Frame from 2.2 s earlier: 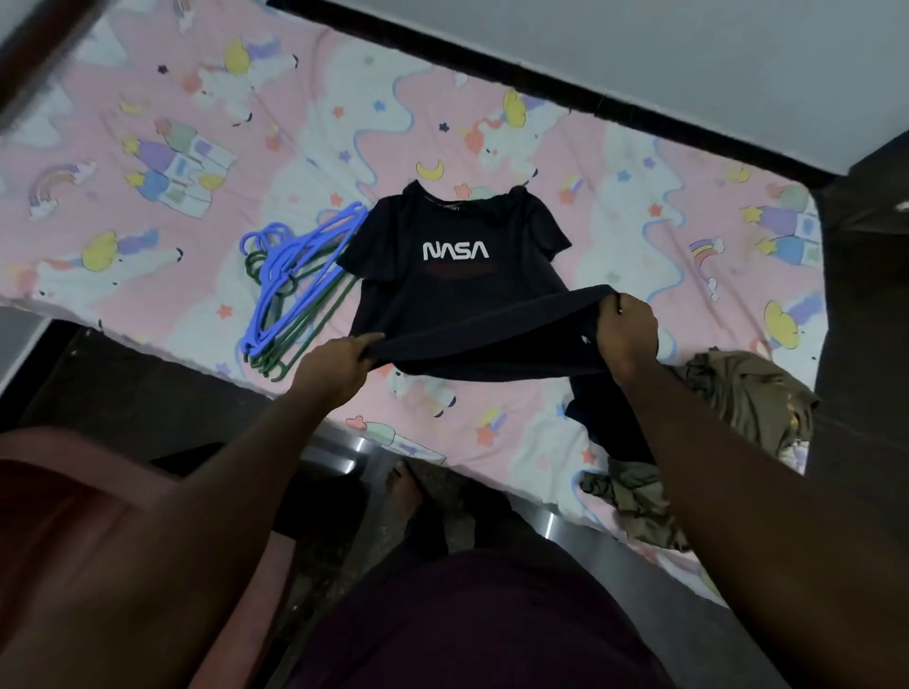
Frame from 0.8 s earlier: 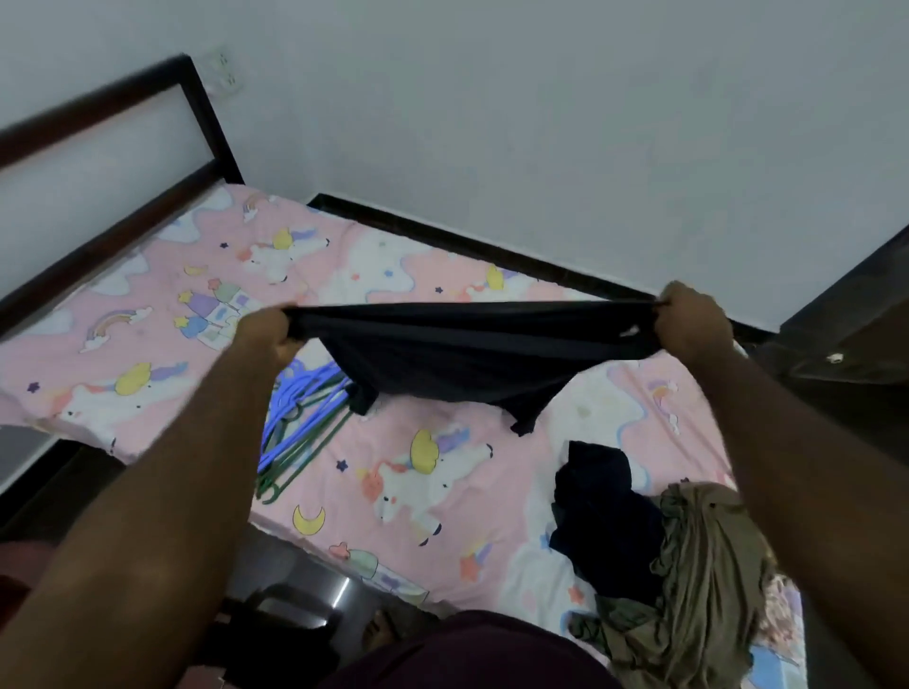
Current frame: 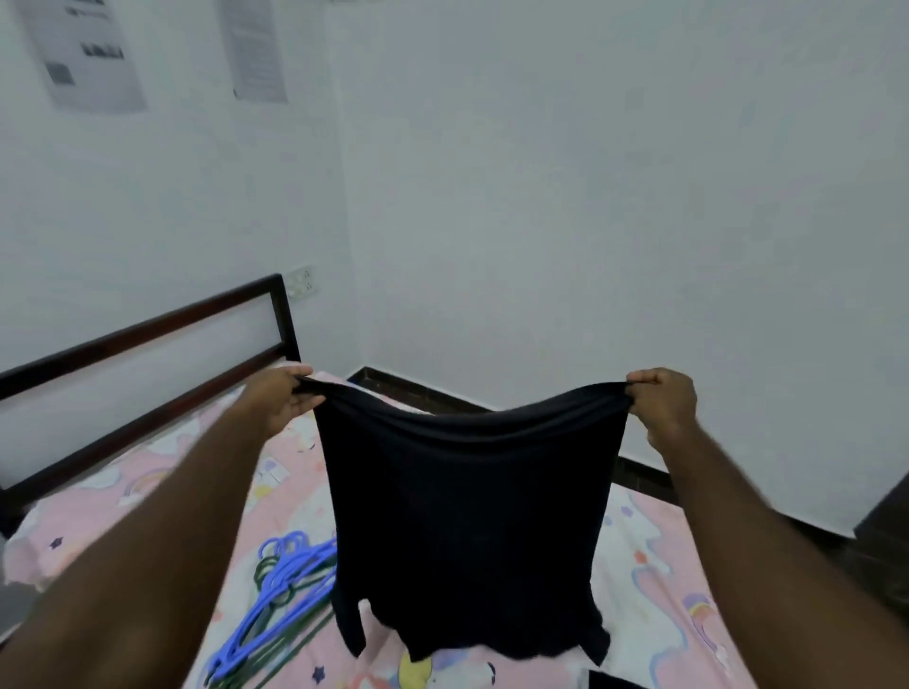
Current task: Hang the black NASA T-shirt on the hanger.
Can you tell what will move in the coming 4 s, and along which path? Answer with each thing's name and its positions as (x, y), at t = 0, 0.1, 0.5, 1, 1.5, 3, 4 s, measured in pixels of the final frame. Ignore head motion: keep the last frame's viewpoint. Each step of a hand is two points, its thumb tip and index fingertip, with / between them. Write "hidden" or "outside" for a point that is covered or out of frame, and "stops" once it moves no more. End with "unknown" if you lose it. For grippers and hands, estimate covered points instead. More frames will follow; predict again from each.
black NASA T-shirt: (466, 526) (450, 502) (437, 430) (439, 622) (438, 636) (395, 583) (442, 627)
blue plastic hanger: (277, 590) (277, 590) (277, 590) (277, 590) (277, 590) (260, 564) outside
left hand: (299, 381)/(315, 374) (290, 368)/(312, 354) (263, 341)/(266, 326) outside outside (224, 631)/(224, 628) outside
right hand: (627, 393)/(626, 381) (622, 377)/(617, 365) (650, 359)/(650, 344) outside outside (327, 639)/(333, 640) outside

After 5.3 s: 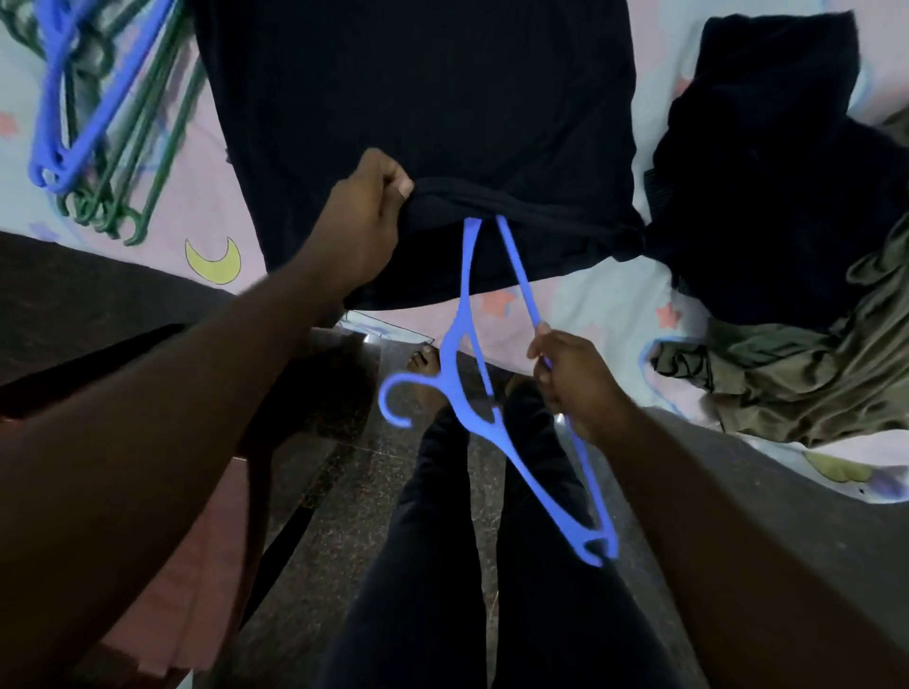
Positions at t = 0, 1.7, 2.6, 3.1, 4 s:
black NASA T-shirt: (433, 114) (419, 79) (384, 11) (374, 99) (479, 108)
blue plastic hanger: (504, 391) (452, 182) hidden hidden hidden
left hand: (400, 176)/(397, 185) (159, 213)/(174, 206) (125, 256)/(92, 248) (117, 350)/(136, 307) outside
right hand: (541, 331)/(536, 358) (666, 114)/(661, 92) (754, 132)/(764, 108) outside/(879, 176) unknown

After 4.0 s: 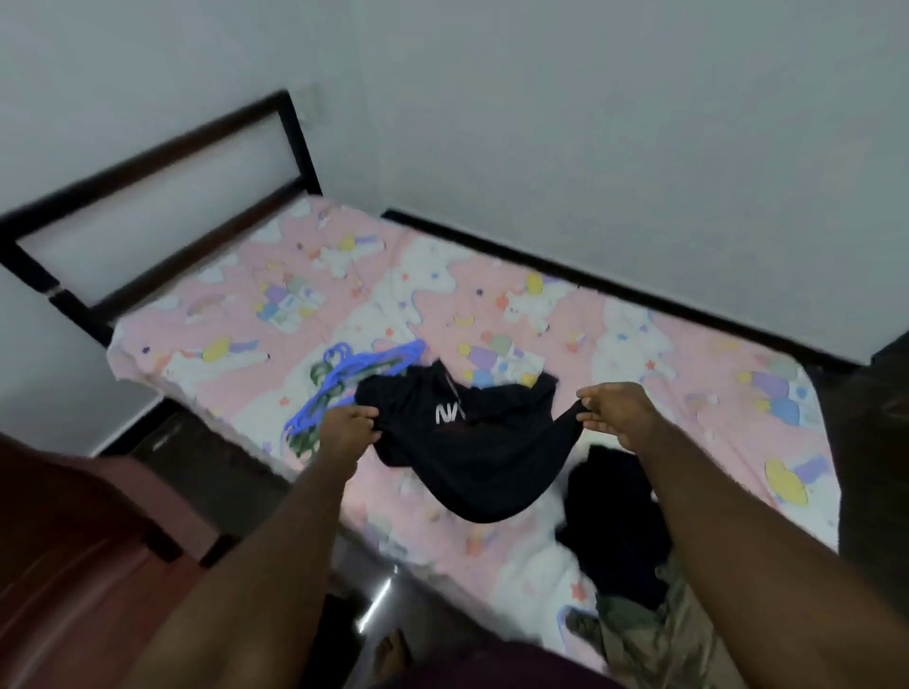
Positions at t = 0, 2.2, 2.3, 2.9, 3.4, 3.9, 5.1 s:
black NASA T-shirt: (472, 440) (463, 407) (461, 440) (447, 469) (452, 432) (456, 429) (447, 424)
blue plastic hanger: hidden (457, 355) (452, 365) (447, 374) (447, 374) (447, 374) (432, 357)
left hand: (387, 439)/(388, 419) (329, 421)/(339, 416) (327, 453)/(331, 431) (312, 498)/(317, 497) (310, 465)/(317, 457) (397, 440)/(399, 447) (372, 451)/(371, 457)
right hand: (592, 403)/(578, 402) (631, 394)/(637, 388) (615, 435)/(622, 434) (601, 468)/(593, 471) (596, 443)/(592, 438) (494, 405)/(499, 410) (466, 361)/(467, 354)

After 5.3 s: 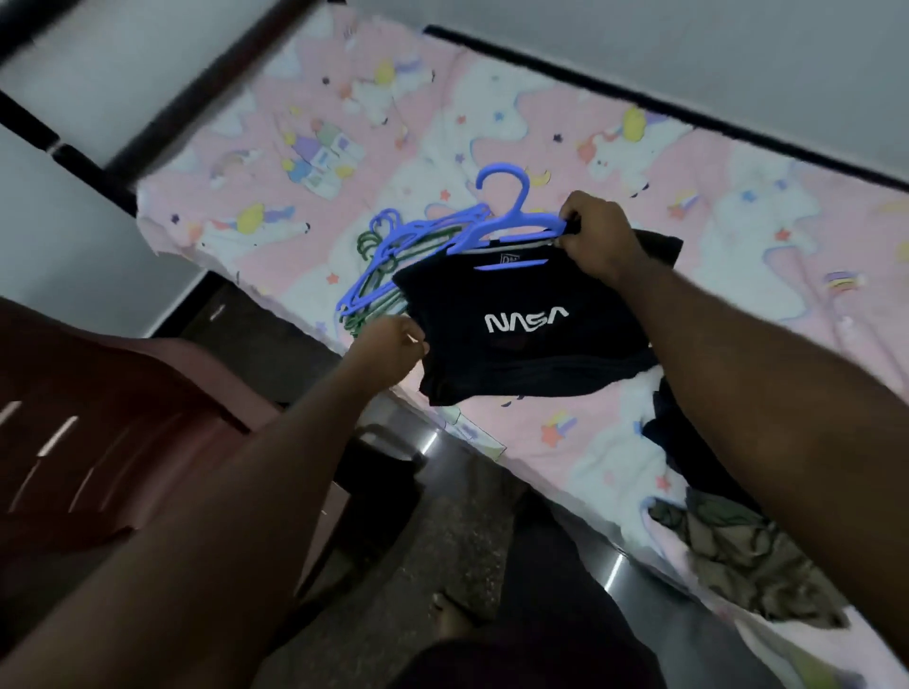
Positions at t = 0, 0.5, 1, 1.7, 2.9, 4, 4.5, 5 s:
black NASA T-shirt: (528, 327) (524, 395) hidden hidden hidden hidden hidden hidden
blue plastic hanger: (510, 232) outside hidden hidden hidden hidden hidden hidden
left hand: (423, 343)/(420, 340) (212, 74)/outside unknown
right hand: (568, 239)/(572, 226) outside unknown

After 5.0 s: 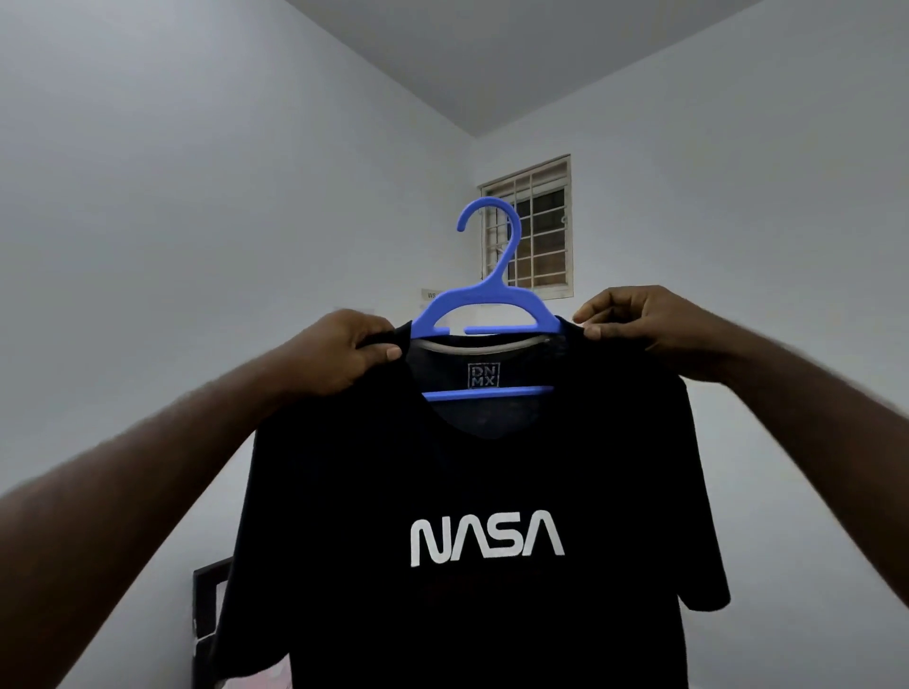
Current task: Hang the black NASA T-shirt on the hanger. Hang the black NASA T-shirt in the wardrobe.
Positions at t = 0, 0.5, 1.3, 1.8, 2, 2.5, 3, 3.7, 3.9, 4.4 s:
black NASA T-shirt: (486, 551) (522, 543) (580, 685) outside outside hidden hidden hidden hidden hidden
blue plastic hanger: (487, 324) (506, 362) (562, 599) outside outside hidden hidden hidden hidden hidden
left hand: (394, 350)/(386, 364) (439, 385)/(440, 396) (477, 657)/(483, 644) outside outside unknown
right hand: (588, 335)/(578, 326) (597, 371)/(582, 360) (643, 594)/(636, 595) outside outside unknown

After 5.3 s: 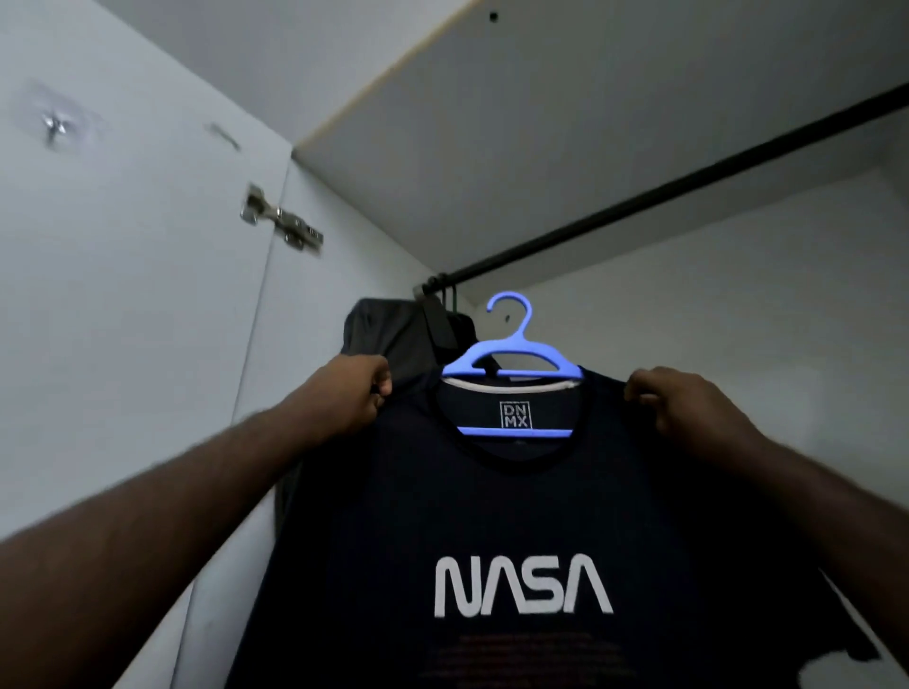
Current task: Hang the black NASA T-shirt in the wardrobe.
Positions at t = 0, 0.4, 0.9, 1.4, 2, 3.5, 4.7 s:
black NASA T-shirt: (518, 582) (478, 486) (460, 445) (441, 434) (435, 441) (456, 499) (474, 504)
blue plastic hanger: (513, 367) (503, 330) (489, 330) (468, 316) (457, 324) (485, 322) (485, 322)
left hand: (370, 397)/(384, 394) (385, 317)/(399, 318) (408, 294)/(412, 292) (392, 280)/(395, 270) (386, 284)/(388, 278) (362, 360)/(283, 347) (428, 390)/(434, 386)
right hand: (663, 413)/(629, 407) (561, 385)/(566, 373) (546, 397)/(544, 368) (513, 377)/(514, 353) (503, 387)/(501, 365) (397, 308)/(376, 343) (448, 368)/(452, 372)

